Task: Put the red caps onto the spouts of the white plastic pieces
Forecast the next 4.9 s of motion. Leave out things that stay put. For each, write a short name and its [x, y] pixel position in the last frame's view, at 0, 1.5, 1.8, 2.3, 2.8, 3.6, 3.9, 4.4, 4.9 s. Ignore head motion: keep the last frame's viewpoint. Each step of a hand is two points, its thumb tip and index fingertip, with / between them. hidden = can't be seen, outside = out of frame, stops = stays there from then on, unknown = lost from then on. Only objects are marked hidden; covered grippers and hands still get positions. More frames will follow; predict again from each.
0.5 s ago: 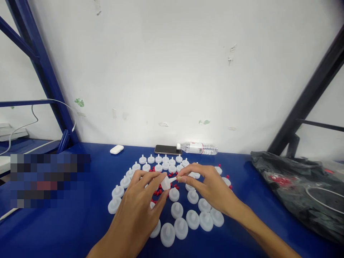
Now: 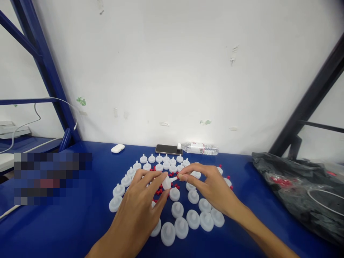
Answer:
white plastic spout piece: [167, 183] [203, 164] [201, 184] [208, 187] hidden hidden hidden hidden hidden
white plastic spout piece: [177, 210] [177, 210] [177, 210] [179, 210] [165, 194] [166, 196] [165, 195] [168, 193] [176, 201]
small red cap: hidden hidden hidden hidden hidden hidden [175, 177] [176, 190] [183, 206]
left hand: [165, 185]/[169, 175] [170, 199]/[178, 195] [170, 203]/[179, 204] [174, 205]/[180, 212] [168, 190]/[173, 193] [176, 204]/[172, 184] [175, 203]/[170, 186] [181, 201]/[172, 182] [186, 206]/[185, 188]
right hand: [180, 176]/[179, 179] [195, 163]/[196, 168] [199, 169]/[203, 176] [196, 172]/[195, 178] [180, 187]/[180, 188] [183, 184]/[181, 188] [180, 178]/[176, 179] [179, 195]/[176, 191] [184, 215]/[164, 178]

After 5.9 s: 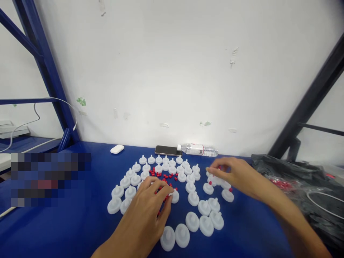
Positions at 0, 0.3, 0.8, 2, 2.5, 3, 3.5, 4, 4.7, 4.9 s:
white plastic spout piece: [217, 179] [225, 185] [222, 190] hidden [218, 192] stops
white plastic spout piece: [175, 196] [175, 196] [175, 196] [172, 197] [167, 197] [170, 195] [170, 195] [178, 198] [213, 173] [226, 186]
small red cap: hidden hidden hidden hidden hidden [178, 176] [176, 192] hidden hidden hidden
left hand: [168, 194]/[177, 196] [168, 195]/[176, 198] [168, 201]/[174, 199] [172, 202]/[175, 196] [160, 201]/[168, 195] [168, 200]/[169, 197] [169, 198]/[172, 196] [177, 201]/[179, 193] [183, 237]/[178, 229] [181, 236]/[181, 228]
right hand: [207, 167]/[210, 173] [218, 177]/[220, 184] [218, 181]/[215, 185] [176, 191]/[174, 193] [178, 191]/[176, 192] [181, 180]/[174, 173] [176, 196]/[173, 193] [179, 204]/[167, 185] [203, 165]/[205, 170] [213, 177]/[218, 185]

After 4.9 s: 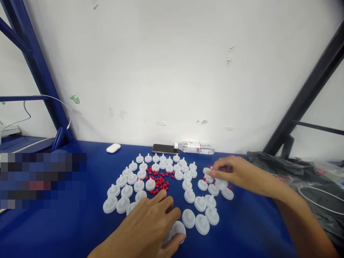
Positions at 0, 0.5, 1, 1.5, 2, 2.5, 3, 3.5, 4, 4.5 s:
white plastic spout piece: [221, 183] [223, 201] stops
white plastic spout piece: [165, 236] [165, 236] [165, 236] [165, 236] [166, 233] [163, 194] [165, 192] [169, 192] [175, 195] [208, 165]
small red cap: hidden hidden hidden hidden hidden [177, 170] [169, 183] [174, 186] [179, 197] [204, 166]
left hand: [177, 233]/[177, 226] [177, 225]/[178, 226] [159, 203]/[166, 191] [157, 198]/[164, 204] [157, 246]/[162, 230] [159, 198]/[168, 188] [163, 196]/[168, 186] [168, 197]/[172, 184] [173, 198]/[180, 181] [183, 226]/[186, 219]
right hand: [209, 174]/[213, 182] [220, 187]/[223, 192] [175, 184]/[170, 183] [171, 194]/[170, 195] [175, 188]/[176, 191] [181, 173]/[179, 173] [172, 184]/[171, 184] [178, 190]/[177, 189] [180, 207]/[171, 175] [208, 154]/[208, 153]

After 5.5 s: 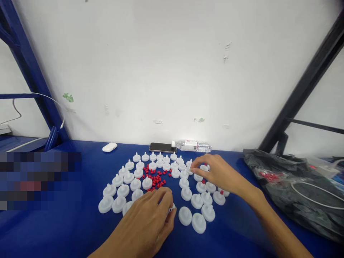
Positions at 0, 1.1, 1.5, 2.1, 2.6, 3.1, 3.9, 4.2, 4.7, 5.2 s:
white plastic spout piece: [171, 209] [155, 189] [156, 186] [156, 185] [156, 187] [169, 202] [222, 159] [227, 171] [227, 174] [227, 174]
white plastic spout piece: hidden hidden [148, 225] [148, 225] [148, 225] [148, 225] [148, 225] [152, 219] [163, 220] [153, 194]
small red cap: hidden hidden [168, 178] [166, 179] [166, 184] hidden hidden hidden [229, 170] [229, 170]
left hand: [169, 207]/[173, 213] [153, 200]/[162, 195] [150, 188]/[163, 173] [149, 186]/[163, 180] [147, 190]/[166, 171] [164, 200]/[178, 185] [145, 213]/[152, 216] [135, 215]/[147, 224] [155, 224]/[164, 219] [151, 194]/[156, 192]
right hand: [193, 170]/[192, 172] [173, 188]/[169, 190] [173, 181]/[168, 177] [170, 180]/[168, 174] [169, 187]/[166, 176] [171, 201]/[158, 180] [222, 150]/[222, 154] [229, 164]/[228, 166] [179, 176]/[175, 174] [169, 194]/[165, 188]

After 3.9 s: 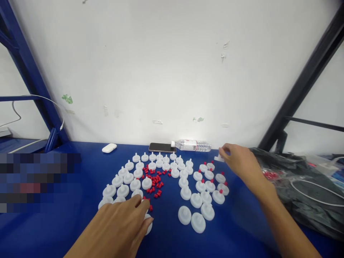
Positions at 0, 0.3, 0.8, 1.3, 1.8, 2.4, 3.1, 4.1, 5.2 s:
white plastic spout piece: [220, 158] [226, 170] [225, 173] stops
white plastic spout piece: [148, 224] [150, 219] [162, 219] [152, 194] [152, 194] [154, 192] [157, 189] [183, 165] [227, 208]
small red cap: hidden hidden hidden hidden [165, 194] [166, 188] [166, 184] hidden [231, 202]
left hand: [143, 212]/[150, 216] [133, 215]/[146, 224] [153, 224]/[163, 219] [149, 194]/[155, 192] [150, 198]/[154, 191] [152, 195]/[158, 186] [157, 192]/[161, 179] [149, 187]/[158, 188] [140, 221]/[147, 238]
right hand: [220, 149]/[220, 153] [227, 162]/[227, 165] [177, 176]/[174, 173] [167, 193]/[163, 188] [165, 196]/[165, 196] [167, 185]/[165, 188] [166, 184]/[166, 185] [179, 166]/[177, 163] [229, 204]/[231, 198]

